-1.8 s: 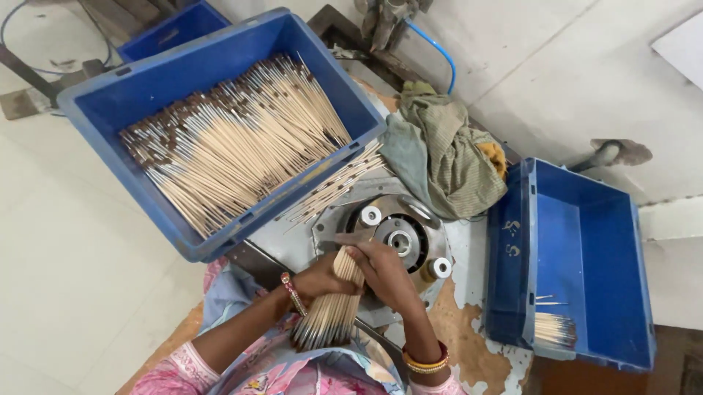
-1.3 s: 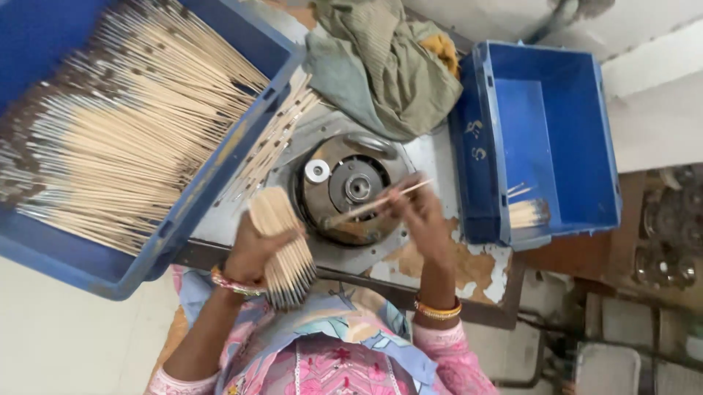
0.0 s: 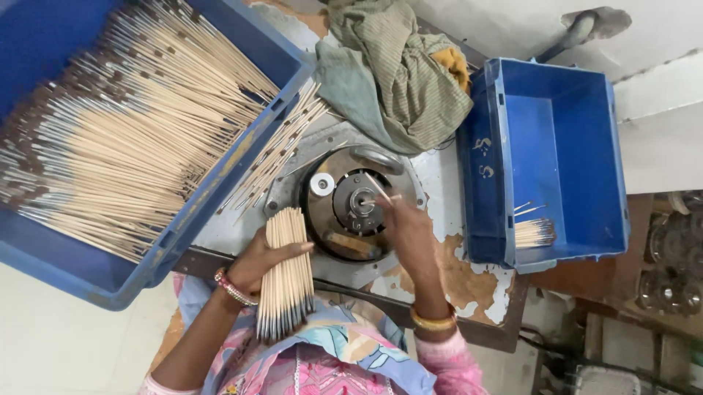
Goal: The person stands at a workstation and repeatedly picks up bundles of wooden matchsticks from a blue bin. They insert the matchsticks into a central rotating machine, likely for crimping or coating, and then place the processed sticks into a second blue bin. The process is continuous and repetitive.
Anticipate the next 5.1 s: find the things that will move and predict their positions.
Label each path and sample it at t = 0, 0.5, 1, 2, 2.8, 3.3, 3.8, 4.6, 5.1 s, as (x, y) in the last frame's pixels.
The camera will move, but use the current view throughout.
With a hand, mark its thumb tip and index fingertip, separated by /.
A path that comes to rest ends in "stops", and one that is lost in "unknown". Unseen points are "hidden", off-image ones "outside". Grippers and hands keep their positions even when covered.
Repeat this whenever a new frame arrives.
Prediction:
large bundle of wooden brush sticks: (286, 274) (290, 271) (292, 271) (293, 272) (296, 278) (246, 291) (243, 297) (252, 288) (274, 278)
small bunch of wooden brush sticks: (381, 191) (369, 223) (333, 243) (329, 230) (334, 244) (432, 218) (412, 206) (426, 189) (382, 199)
left hand: (307, 249)/(303, 230) (314, 258)/(309, 231) (320, 267)/(326, 237) (316, 256)/(316, 230) (316, 266)/(317, 236) (255, 266)/(252, 244) (249, 268)/(245, 252) (266, 268)/(258, 252) (288, 259)/(283, 246)
right hand: (408, 203)/(399, 196) (371, 219)/(365, 220) (339, 254)/(341, 242) (335, 238)/(338, 228) (334, 263)/(337, 251) (414, 211)/(415, 208) (385, 205)/(380, 198) (386, 210)/(389, 204) (386, 210)/(385, 196)

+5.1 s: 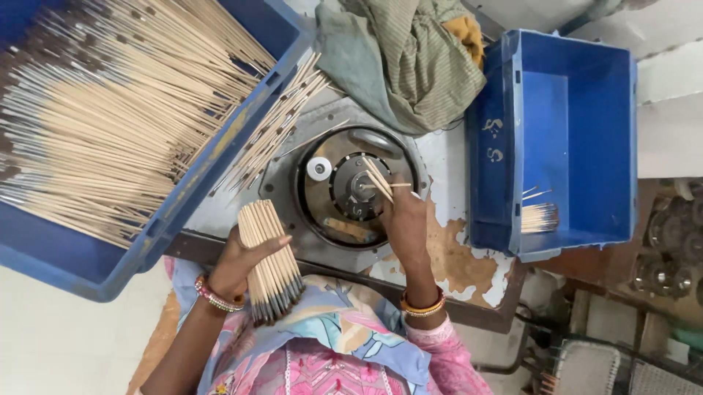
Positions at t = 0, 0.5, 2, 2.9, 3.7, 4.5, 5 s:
large bundle of wooden brush sticks: (268, 261) (300, 239) (266, 256) (264, 253) (267, 256) (266, 253) (275, 245)
small bunch of wooden brush sticks: (381, 182) (327, 238) (362, 175) (381, 174) (354, 179) (356, 182) (393, 207)
left hand: (283, 242)/(278, 228) (314, 250)/(310, 223) (285, 237)/(283, 218) (284, 233)/(279, 211) (284, 236)/(280, 221) (282, 238)/(280, 223) (304, 233)/(296, 200)
right hand: (385, 194)/(384, 179) (344, 245)/(343, 223) (369, 193)/(365, 179) (370, 192)/(364, 176) (364, 194)/(364, 181) (372, 197)/(373, 179) (373, 224)/(371, 215)

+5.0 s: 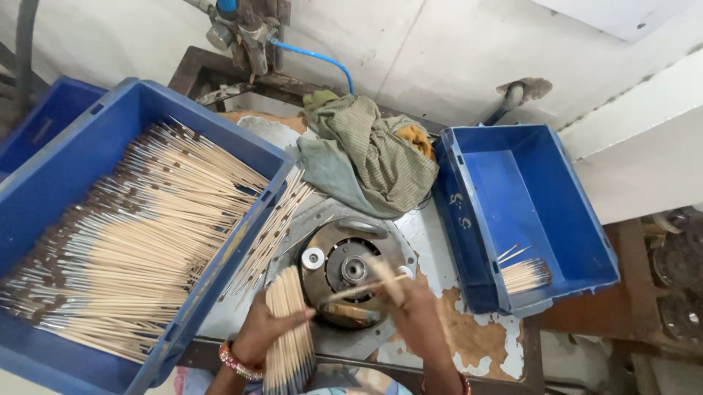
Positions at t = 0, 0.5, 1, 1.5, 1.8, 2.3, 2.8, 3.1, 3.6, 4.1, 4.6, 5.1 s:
large bundle of wooden brush sticks: (288, 331) (288, 330) (291, 327) (295, 327) (288, 320) (289, 328) (286, 330) (288, 327) (292, 328) (305, 320) (287, 329) (297, 326)
small bunch of wooden brush sticks: (387, 281) (362, 261) (358, 254) (355, 277) (375, 253) (360, 270) (353, 260) (361, 259) (353, 259) (324, 306) (352, 260) (357, 295)
left hand: (313, 316)/(304, 288) (302, 318)/(295, 304) (306, 305)/(300, 296) (316, 323)/(309, 302) (311, 310)/(305, 296) (306, 319)/(303, 303) (298, 307)/(297, 301) (305, 317)/(300, 299) (303, 305)/(301, 298) (323, 324)/(323, 295) (300, 319)/(295, 307) (317, 328)/(313, 299)
right hand: (372, 299)/(369, 290) (362, 275)/(362, 267) (379, 271)/(378, 258) (354, 295)/(350, 284) (379, 279)/(378, 263) (351, 284)/(349, 274) (370, 274)/(366, 256) (359, 277)/(354, 263) (374, 270)/(373, 252) (345, 304)/(348, 292) (369, 272)/(367, 255) (359, 308)/(360, 296)

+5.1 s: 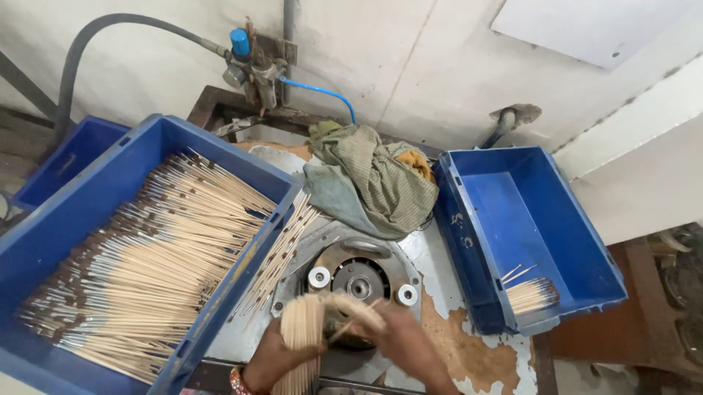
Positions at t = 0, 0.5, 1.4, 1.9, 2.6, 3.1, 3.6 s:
small bunch of wooden brush sticks: (358, 312) (356, 274) (360, 273) (358, 274) (375, 296) (358, 274) (335, 331)
left hand: (320, 346)/(316, 317) (304, 339)/(298, 325) (303, 336)/(294, 320) (313, 328)/(308, 320) (317, 345)/(317, 322) (305, 336)/(293, 325) (327, 358)/(330, 323)
right hand: (360, 324)/(362, 313) (370, 289)/(368, 271) (366, 289)/(365, 268) (380, 284)/(382, 273) (364, 312)/(365, 301) (365, 291)/(365, 274) (341, 341)/(343, 331)

